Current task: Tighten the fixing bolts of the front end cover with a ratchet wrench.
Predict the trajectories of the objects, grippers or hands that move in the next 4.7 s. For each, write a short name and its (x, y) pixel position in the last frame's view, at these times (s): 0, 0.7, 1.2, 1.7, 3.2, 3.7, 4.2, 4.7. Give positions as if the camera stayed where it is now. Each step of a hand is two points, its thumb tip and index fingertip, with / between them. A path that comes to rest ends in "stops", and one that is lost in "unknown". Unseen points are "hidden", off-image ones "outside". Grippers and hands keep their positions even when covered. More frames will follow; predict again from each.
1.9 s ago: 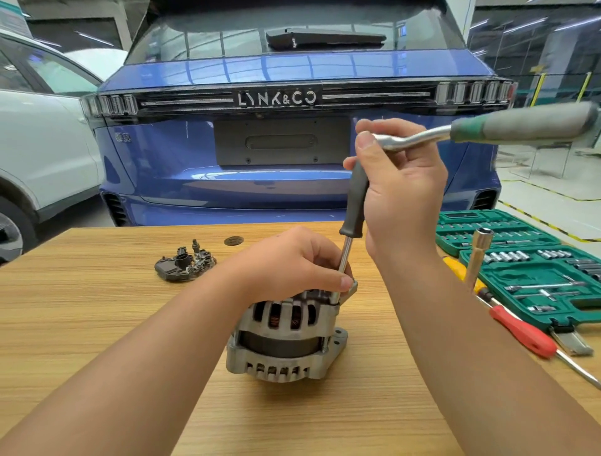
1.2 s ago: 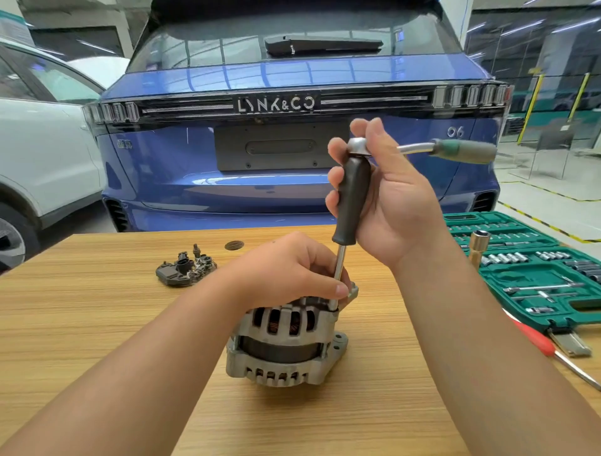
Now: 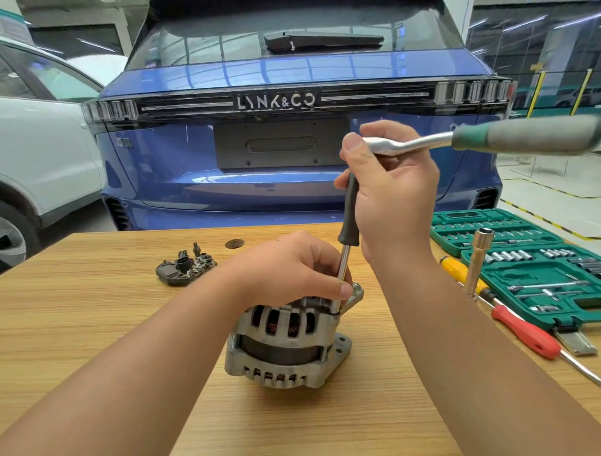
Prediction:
left hand: (354, 288)/(351, 293) (352, 286)/(349, 292) (350, 281)/(339, 293) (351, 290)/(342, 301) (348, 266)/(321, 286) (351, 272)/(317, 286) (349, 276)/(315, 288) (360, 277)/(322, 293)
right hand: (350, 138)/(359, 136) (373, 121)/(349, 128) (375, 130)/(365, 130) (387, 122)/(351, 127) (369, 127)/(356, 127) (364, 126)/(353, 128) (378, 125)/(347, 128) (351, 132)/(352, 137)

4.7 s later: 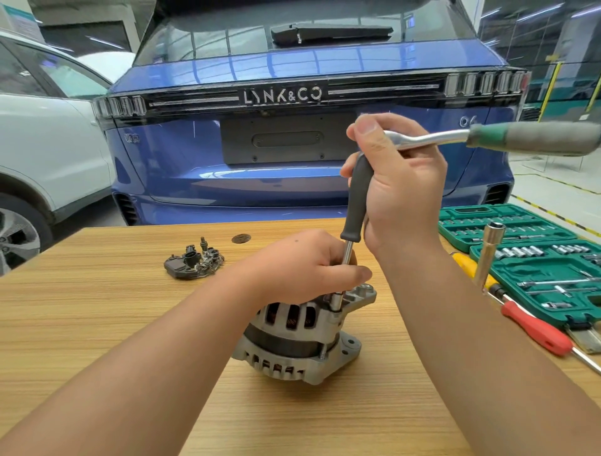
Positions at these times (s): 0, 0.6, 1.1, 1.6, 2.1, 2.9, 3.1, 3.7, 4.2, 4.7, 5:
ratchet wrench with black-grip socket extension: (364, 158) (375, 156) (365, 151) (359, 156) (384, 157) (349, 152) (349, 151) (362, 155) (356, 154) (360, 154) (354, 151)
left hand: (366, 271)/(328, 286) (366, 251)/(344, 282) (363, 247)/(348, 279) (361, 247)/(352, 273) (367, 260)/(341, 287) (358, 246)/(345, 278) (358, 245)/(346, 278) (360, 249)/(347, 281) (358, 249)/(349, 276) (363, 254)/(351, 280) (364, 254)/(350, 279)
right hand: (358, 123)/(359, 128) (381, 131)/(340, 134) (366, 119)/(361, 124) (381, 125)/(349, 139) (369, 132)/(361, 148) (390, 123)/(353, 96) (388, 116)/(345, 110) (353, 139)/(350, 123) (405, 122)/(353, 107) (350, 141)/(346, 139) (355, 145)/(346, 104)

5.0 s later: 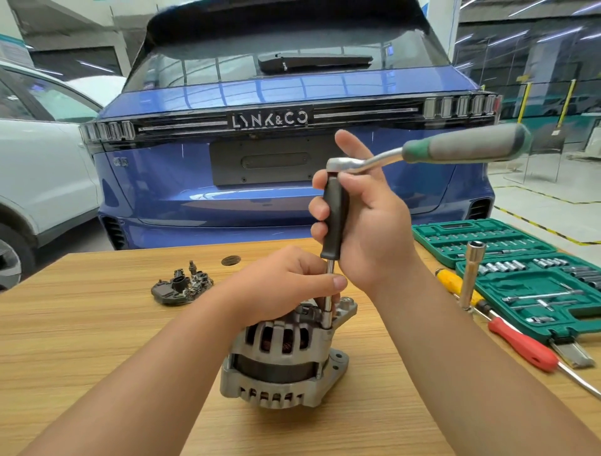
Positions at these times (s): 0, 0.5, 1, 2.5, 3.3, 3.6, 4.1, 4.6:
ratchet wrench with black-grip socket extension: (337, 181) (342, 182) (342, 182) (339, 180) (340, 180) (334, 179) (360, 185) (338, 181)
left hand: (351, 279)/(338, 304) (351, 276)/(339, 300) (350, 274)/(341, 296) (343, 277)/(334, 306) (338, 271)/(341, 295) (332, 257)/(340, 290) (345, 291)/(340, 315) (340, 293)/(308, 312)
right hand: (338, 174)/(327, 137) (358, 148)/(321, 169) (323, 172)/(332, 140) (387, 146)/(331, 135) (325, 173)/(329, 138) (369, 161)/(324, 136) (334, 163)/(332, 179) (350, 171)/(330, 137)

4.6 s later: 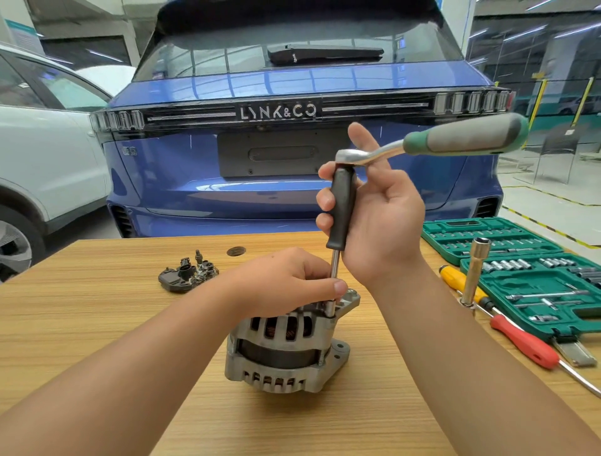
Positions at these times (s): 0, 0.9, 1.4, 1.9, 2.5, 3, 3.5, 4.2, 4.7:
ratchet wrench with black-grip socket extension: (345, 172) (358, 175) (341, 171) (352, 175) (346, 173) (364, 175) (345, 173) (368, 176) (349, 171)
left hand: (344, 284)/(311, 301) (344, 285)/(321, 304) (344, 285)/(312, 304) (346, 285)/(317, 303) (347, 282)/(331, 307) (348, 285)/(326, 306) (343, 283)/(320, 305) (350, 287)/(328, 310) (347, 285)/(324, 309)
right hand: (357, 163)/(339, 128) (341, 161)/(337, 160) (376, 156)/(336, 126) (331, 161)/(327, 169) (341, 166)/(346, 127) (347, 142)/(337, 167) (338, 166)/(334, 140) (345, 148)/(335, 167) (346, 165)/(345, 122)

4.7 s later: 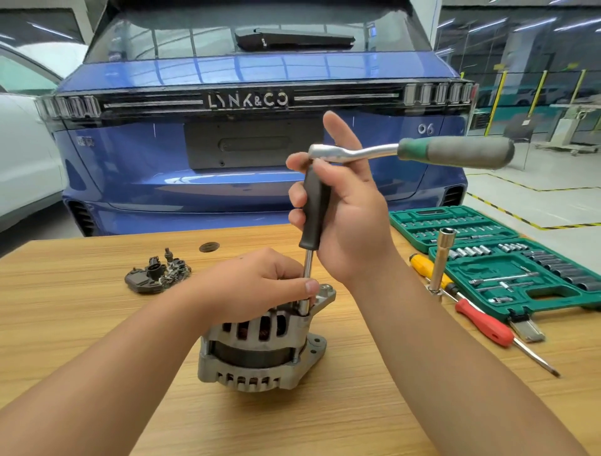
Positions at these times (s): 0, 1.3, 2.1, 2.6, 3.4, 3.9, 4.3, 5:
ratchet wrench with black-grip socket extension: (319, 167) (315, 167) (315, 168) (319, 167) (311, 166) (336, 173) (316, 167) (327, 169)
left hand: (320, 281)/(299, 305) (319, 273)/(299, 298) (319, 278)/(305, 292) (320, 279)/(305, 292) (323, 272)/(313, 296) (323, 273)/(319, 296) (321, 276)/(302, 299) (323, 277)/(309, 296)
right hand: (316, 161)/(314, 117) (346, 134)/(304, 127) (337, 140)/(294, 144) (302, 157)/(303, 137) (349, 158)/(304, 127) (331, 136)/(314, 159) (297, 163)/(305, 130) (323, 135)/(305, 159)

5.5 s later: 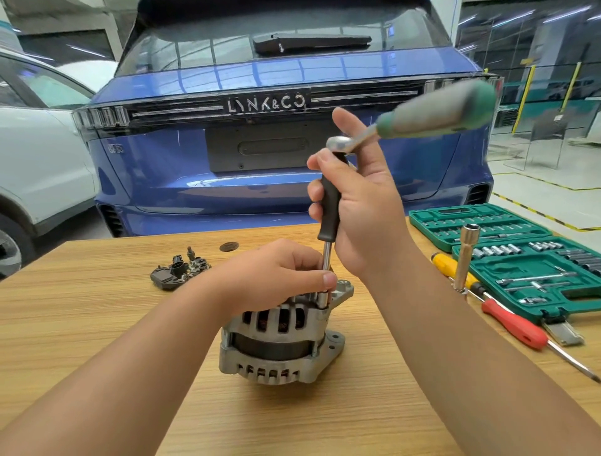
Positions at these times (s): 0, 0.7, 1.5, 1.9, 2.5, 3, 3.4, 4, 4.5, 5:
ratchet wrench with black-grip socket extension: (336, 161) (363, 166) (333, 160) (344, 165) (334, 162) (362, 165) (340, 162) (339, 163) (336, 160) (341, 162)
left hand: (339, 274)/(325, 291) (342, 272)/(338, 291) (339, 273)/(323, 289) (338, 273)/(321, 292) (337, 275)/(317, 292) (343, 275)/(336, 294) (340, 276)/(327, 292) (340, 275)/(323, 294) (337, 277)/(317, 292) (335, 277)/(315, 292)
right hand: (318, 155)/(327, 113) (335, 139)/(331, 159) (364, 130)/(322, 121) (325, 151)/(319, 152) (361, 155)/(325, 118) (333, 139)/(328, 156) (320, 162)/(321, 148) (358, 129)/(330, 126) (317, 153)/(323, 124) (369, 154)/(330, 116)

